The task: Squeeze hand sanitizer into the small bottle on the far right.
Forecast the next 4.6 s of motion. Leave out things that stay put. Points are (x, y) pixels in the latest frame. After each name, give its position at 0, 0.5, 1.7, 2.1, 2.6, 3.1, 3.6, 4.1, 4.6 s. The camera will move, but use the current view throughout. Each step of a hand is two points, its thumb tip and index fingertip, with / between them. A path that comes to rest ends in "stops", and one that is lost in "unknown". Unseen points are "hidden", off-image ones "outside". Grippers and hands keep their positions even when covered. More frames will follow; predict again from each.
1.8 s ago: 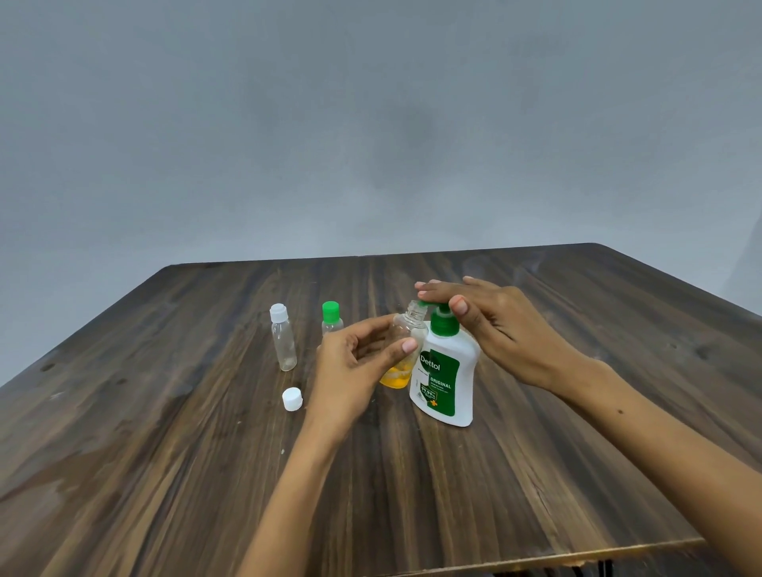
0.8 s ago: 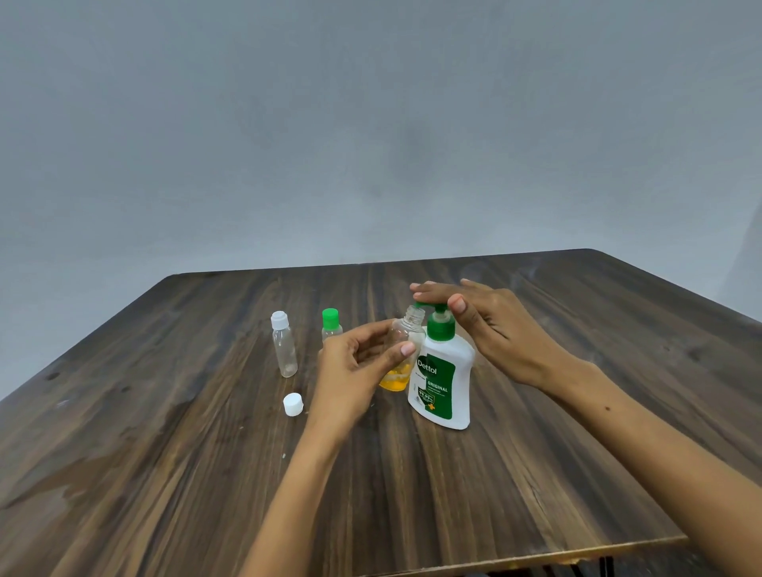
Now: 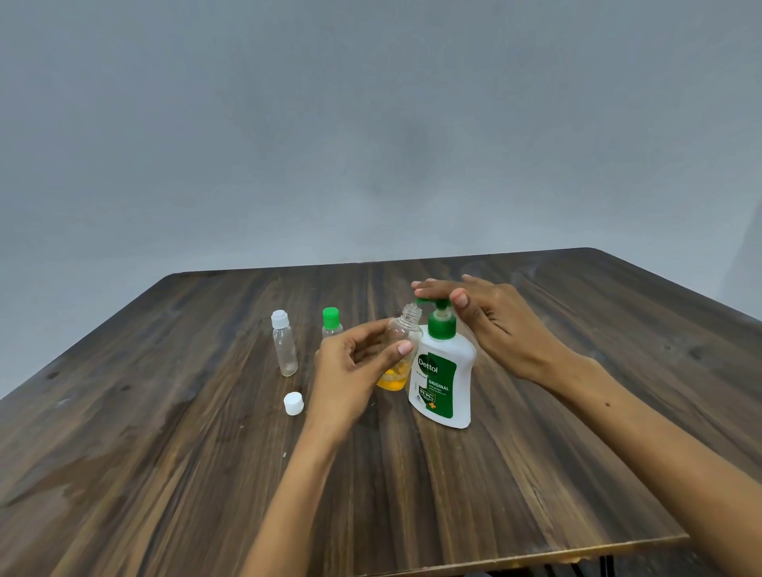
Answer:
right hand: (455, 285)/(414, 289) (450, 289)/(414, 294) (440, 315)/(415, 284) (442, 303)/(413, 287) (447, 295)/(413, 296) (449, 289)/(415, 290) stops

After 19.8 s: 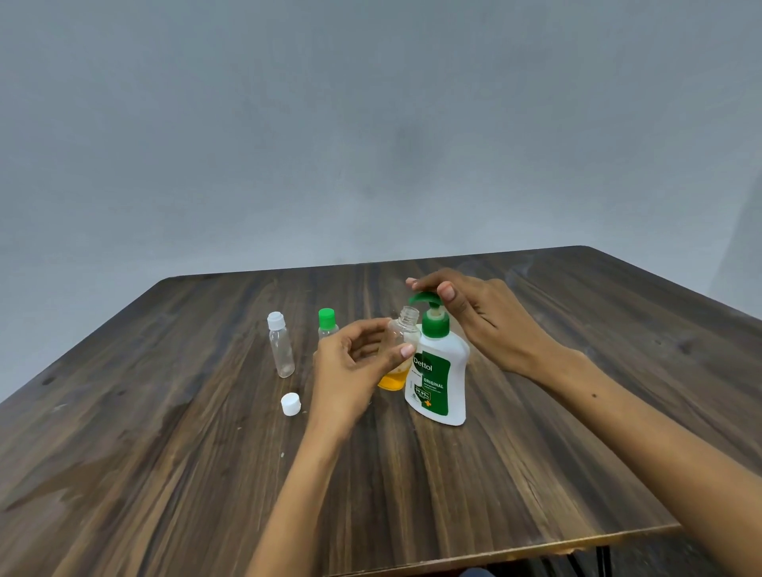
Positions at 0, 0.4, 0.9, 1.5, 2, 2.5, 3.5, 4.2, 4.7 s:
right hand: (446, 277)/(412, 284) (442, 280)/(411, 287) (442, 284)/(414, 292) (440, 293)/(414, 294) (438, 296)/(406, 287) (441, 290)/(406, 291) (442, 286)/(405, 295) (439, 292)/(404, 295) (443, 286)/(405, 294)

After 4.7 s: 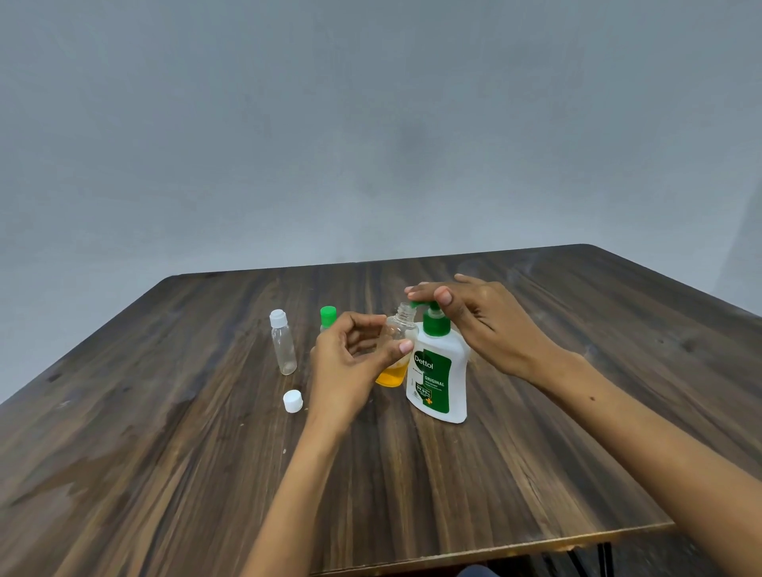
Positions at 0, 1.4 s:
right hand: (443, 283)/(406, 292) (429, 306)/(408, 286)

